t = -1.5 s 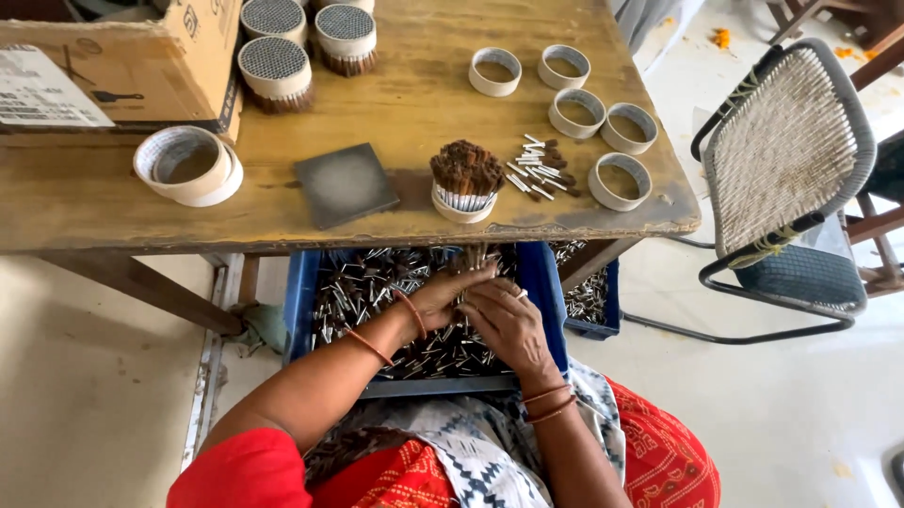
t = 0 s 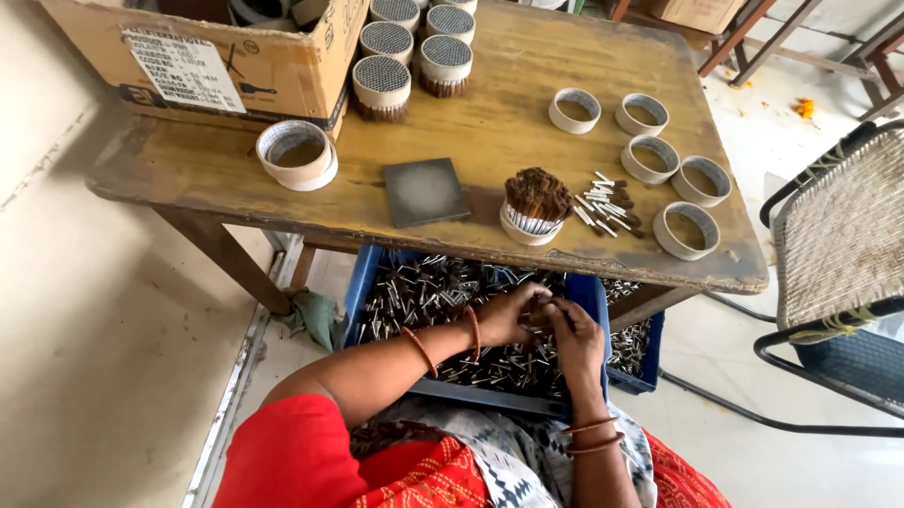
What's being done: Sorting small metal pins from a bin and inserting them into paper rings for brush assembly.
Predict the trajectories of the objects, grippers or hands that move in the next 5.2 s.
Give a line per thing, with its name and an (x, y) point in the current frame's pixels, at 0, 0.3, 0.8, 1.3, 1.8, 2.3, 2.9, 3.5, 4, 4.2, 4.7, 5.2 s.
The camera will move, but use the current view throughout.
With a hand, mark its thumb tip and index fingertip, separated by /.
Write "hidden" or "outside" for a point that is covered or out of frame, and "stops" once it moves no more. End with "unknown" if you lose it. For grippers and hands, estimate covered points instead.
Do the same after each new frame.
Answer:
bundle of brown bristle tufts with metal pins: (538, 312) (542, 323) (535, 309) (542, 321) (516, 318) (514, 309) (513, 306) (517, 313) (513, 300) (514, 305) (524, 315) (530, 305)
left hand: (536, 339)/(549, 295) (538, 348)/(553, 304) (547, 342)/(552, 310) (547, 346)/(561, 299) (535, 331)/(545, 311) (520, 289)/(523, 288) (533, 308)/(538, 300) (525, 296)/(528, 292) (521, 282)/(528, 286) (526, 290)/(530, 292) (534, 342)/(545, 332) (537, 331)/(547, 309)
right hand: (549, 309)/(551, 301) (559, 307)/(560, 302) (554, 311)/(558, 301) (569, 308)/(567, 303) (499, 343)/(525, 286) (509, 347)/(514, 312) (505, 342)/(524, 295) (521, 338)/(544, 303) (542, 326)/(532, 310) (540, 323)/(534, 310) (505, 342)/(519, 289) (519, 329)/(566, 274)

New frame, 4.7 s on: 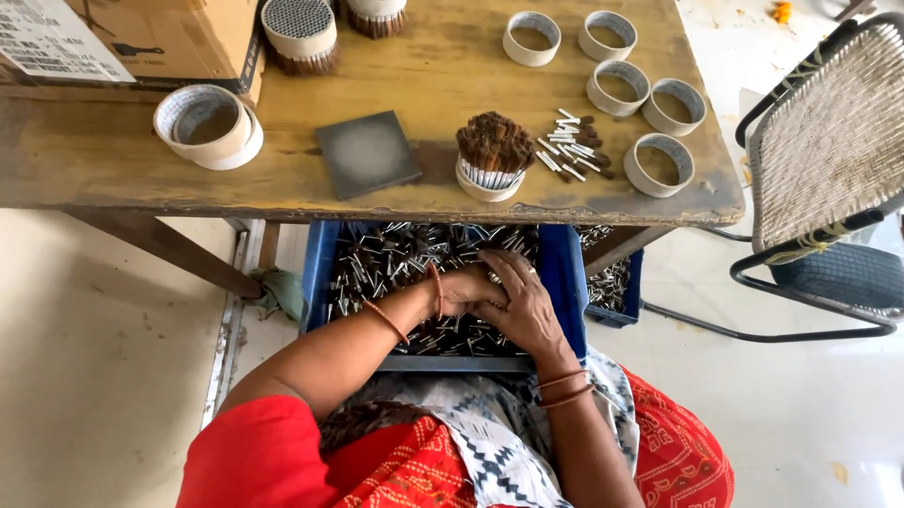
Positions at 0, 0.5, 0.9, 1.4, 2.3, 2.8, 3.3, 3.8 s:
left hand: (506, 303)/(518, 291) (509, 292)/(518, 267) (512, 287)/(520, 265) (511, 288)/(519, 266) (512, 280)/(517, 263) (512, 296)/(522, 267) (509, 296)/(522, 287) (513, 296)/(523, 271)
right hand: (474, 308)/(483, 251) (487, 294)/(532, 230) (558, 261)/(547, 251) (519, 272)/(521, 263) (535, 268)/(539, 255) (484, 305)/(497, 250) (470, 309)/(496, 242) (484, 301)/(518, 238)

